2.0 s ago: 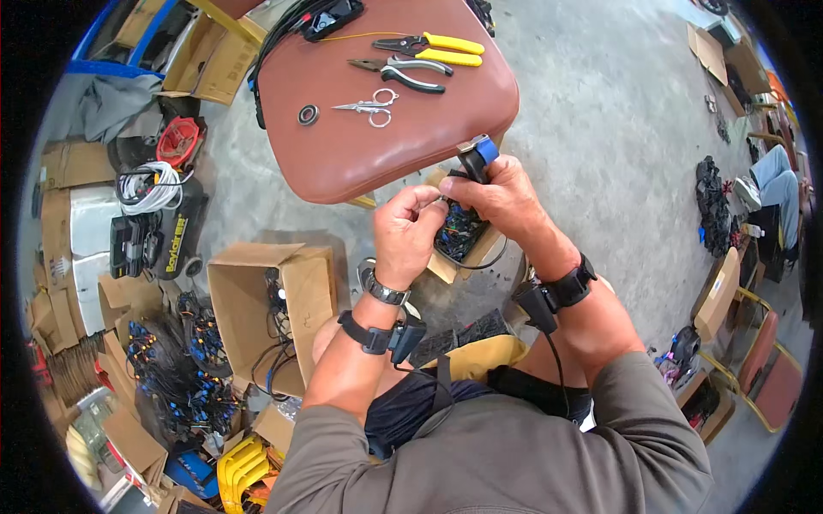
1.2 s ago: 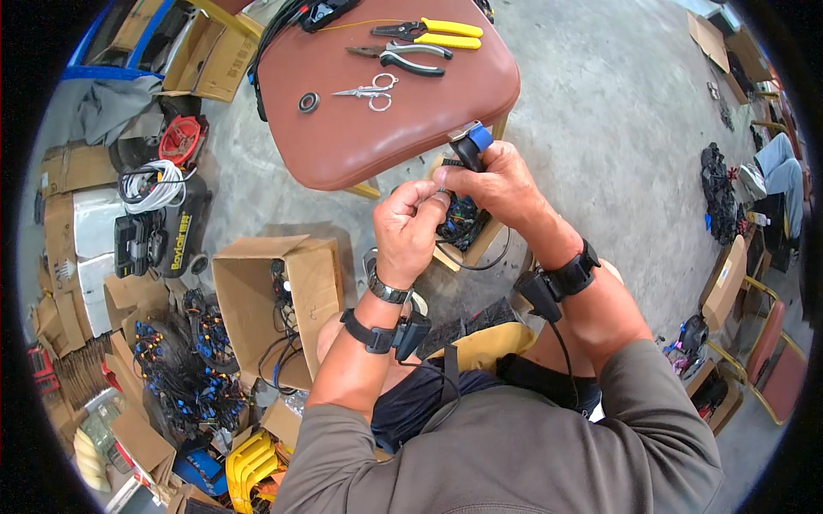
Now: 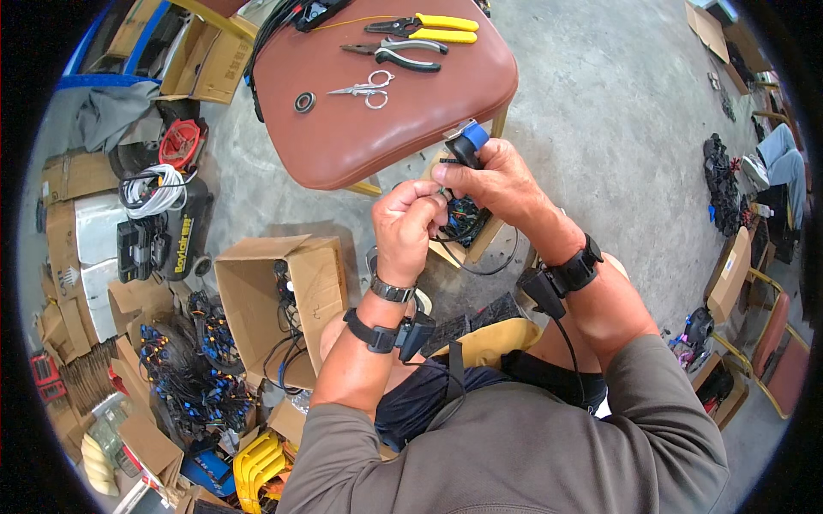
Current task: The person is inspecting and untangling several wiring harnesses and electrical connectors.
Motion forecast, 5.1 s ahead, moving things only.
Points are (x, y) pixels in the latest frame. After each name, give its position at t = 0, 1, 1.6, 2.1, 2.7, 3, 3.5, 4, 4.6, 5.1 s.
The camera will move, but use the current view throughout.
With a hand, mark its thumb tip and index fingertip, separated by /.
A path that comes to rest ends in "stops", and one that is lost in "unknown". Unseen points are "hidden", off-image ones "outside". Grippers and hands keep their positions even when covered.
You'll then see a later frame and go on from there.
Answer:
black cable with blue connector: (465, 143) (469, 133) (471, 134) (468, 135) (472, 135) (467, 138) (476, 130) (475, 131) (476, 127) (454, 151)
left hand: (433, 198)/(443, 195) (440, 201)/(449, 192) (443, 200)/(451, 190) (436, 197)/(446, 192) (439, 200)/(449, 192) (434, 200)/(444, 193) (424, 195)/(431, 178) (431, 195)/(442, 188) (438, 193)/(454, 191) (408, 183)/(416, 173)
right hand: (437, 175)/(444, 178) (448, 164)/(445, 163) (449, 163)/(449, 163) (450, 168)/(446, 167) (451, 166)/(446, 167) (447, 172)/(444, 171) (453, 160)/(449, 160) (453, 162)/(450, 161) (449, 158)/(447, 150) (441, 182)/(436, 173)

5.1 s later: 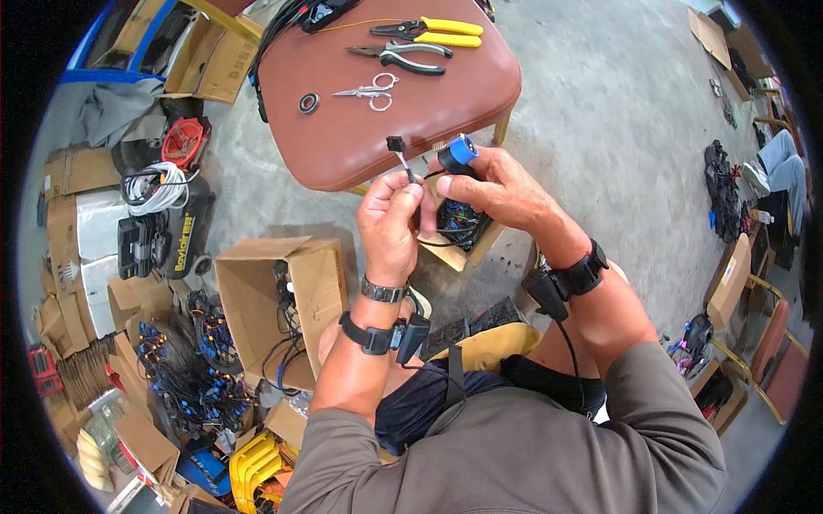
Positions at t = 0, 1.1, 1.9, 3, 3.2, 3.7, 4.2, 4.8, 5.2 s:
black cable with blue connector: (457, 154) (437, 173) (442, 174) (435, 167) (436, 169) (444, 167) (483, 136) (470, 148) (468, 153)
left hand: (410, 185)/(418, 176) (406, 184)/(414, 169) (414, 185)/(423, 169) (441, 189)/(426, 164) (444, 189)/(422, 167) (451, 196)/(432, 168) (506, 256)/(502, 249) (516, 284)/(512, 281) (513, 280)/(513, 273)
right hand: (443, 185)/(438, 177) (441, 193)/(435, 178) (444, 193)/(435, 183) (444, 193)/(431, 173) (442, 190)/(425, 178) (442, 186)/(427, 175) (479, 146)/(469, 138) (466, 162)/(461, 151) (461, 174)/(468, 167)

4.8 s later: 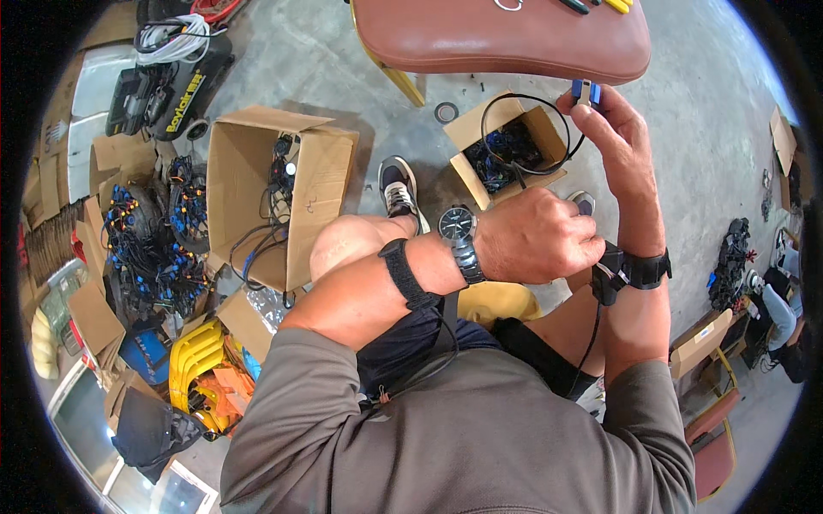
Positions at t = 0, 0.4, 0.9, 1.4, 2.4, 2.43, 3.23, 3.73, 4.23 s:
black cable with blue connector: (584, 95) (579, 99) (552, 99) (535, 93) (520, 88) (522, 89) (529, 87) (533, 97) (536, 103)
left hand: (574, 252)/(572, 247) (574, 246)/(579, 240) (521, 91)/(519, 73) (528, 110)/(528, 73) (497, 92)/(502, 69) (498, 92)/(502, 70) (507, 86)/(510, 79) (505, 85)/(517, 80) (500, 82)/(523, 87)
right hand: (579, 106)/(568, 93) (567, 114)/(569, 112) (534, 123)/(556, 104) (525, 118)/(547, 95) (538, 122)/(539, 96) (538, 120)/(539, 94) (540, 115)/(534, 101) (544, 126)/(545, 106) (543, 127)/(545, 103)

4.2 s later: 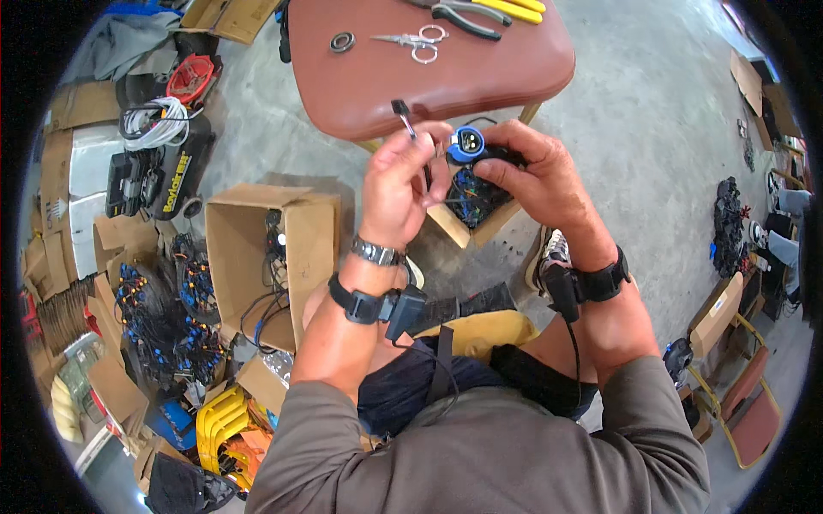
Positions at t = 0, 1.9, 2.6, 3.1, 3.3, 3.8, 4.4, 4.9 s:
black cable with blue connector: (467, 145) (417, 175) (440, 176) (450, 176) (450, 176) (442, 178) stops
left hand: (428, 136)/(452, 133) (380, 172)/(407, 170) (414, 181)/(423, 172) (420, 184)/(429, 178) (426, 185)/(430, 176) (410, 179)/(420, 165) stops
right hand: (478, 165)/(476, 141) (485, 343)/(461, 159) (447, 194)/(452, 188) (450, 203)/(451, 167) (451, 207)/(451, 165) (451, 201)/(446, 166) stops

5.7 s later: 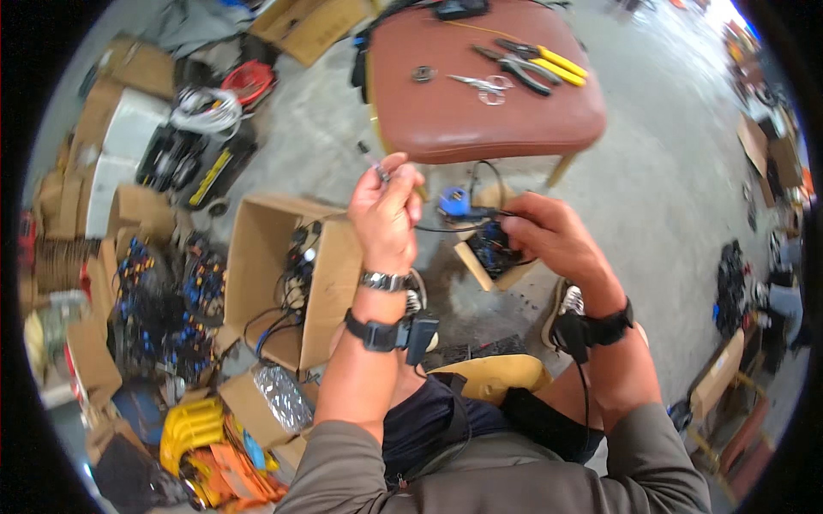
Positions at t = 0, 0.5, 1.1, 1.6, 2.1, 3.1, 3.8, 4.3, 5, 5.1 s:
black cable with blue connector: (455, 203) (505, 217) (418, 152) (414, 161) (471, 174) (271, 200) (257, 195) (416, 207) (288, 183) (277, 187)
left hand: (410, 166)/(407, 158) (513, 240)/(499, 212) (423, 157)/(412, 142) (420, 168)/(414, 153) (475, 192)/(472, 174) (271, 185)/(285, 184) (265, 182)/(278, 187) (441, 200)/(442, 190) (289, 169)/(309, 177) (271, 173)/(292, 182)
right hand: (506, 222)/(499, 221) (541, 198)/(537, 205) (532, 198)/(525, 204) (500, 221)/(493, 219) (504, 204)/(495, 211) (533, 240)/(531, 233) (568, 223)/(567, 217) (452, 274)/(459, 244) (525, 219)/(525, 216) (542, 205)/(540, 202)

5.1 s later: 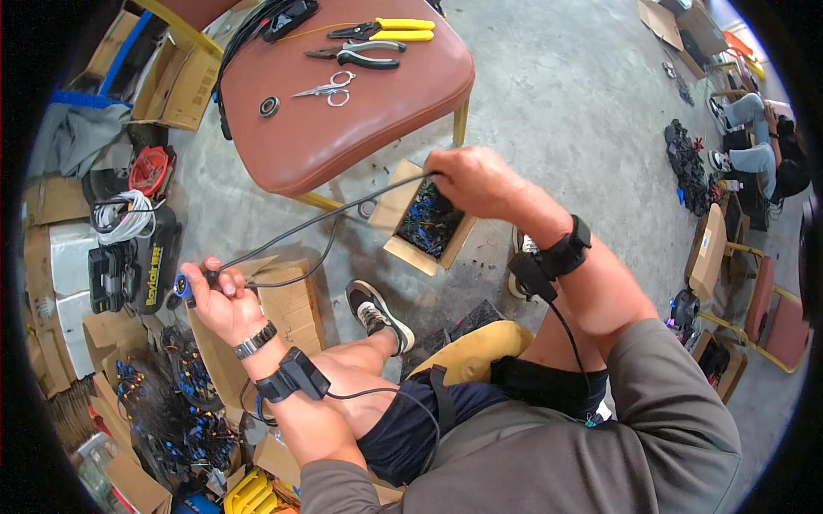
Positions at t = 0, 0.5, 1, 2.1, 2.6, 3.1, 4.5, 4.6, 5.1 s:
black cable with blue connector: (185, 285) (180, 291) (189, 293) (191, 290) (195, 284) (192, 289) (193, 278) (194, 275) (250, 256)
left hand: (180, 269)/(201, 267) (177, 275)/(195, 275) (187, 273)/(203, 278) (205, 262)/(208, 274) (204, 261)/(210, 272) (206, 266)/(208, 275) (200, 259)/(207, 268) (203, 258)/(209, 266) (269, 247)/(265, 257)
right hand: (439, 178)/(437, 175) (476, 120)/(468, 119) (477, 154)/(489, 174) (492, 157)/(480, 140) (481, 151)/(488, 165) (492, 167)/(494, 173) (492, 143)/(493, 142) (493, 139)/(492, 136) (500, 109)/(485, 92)

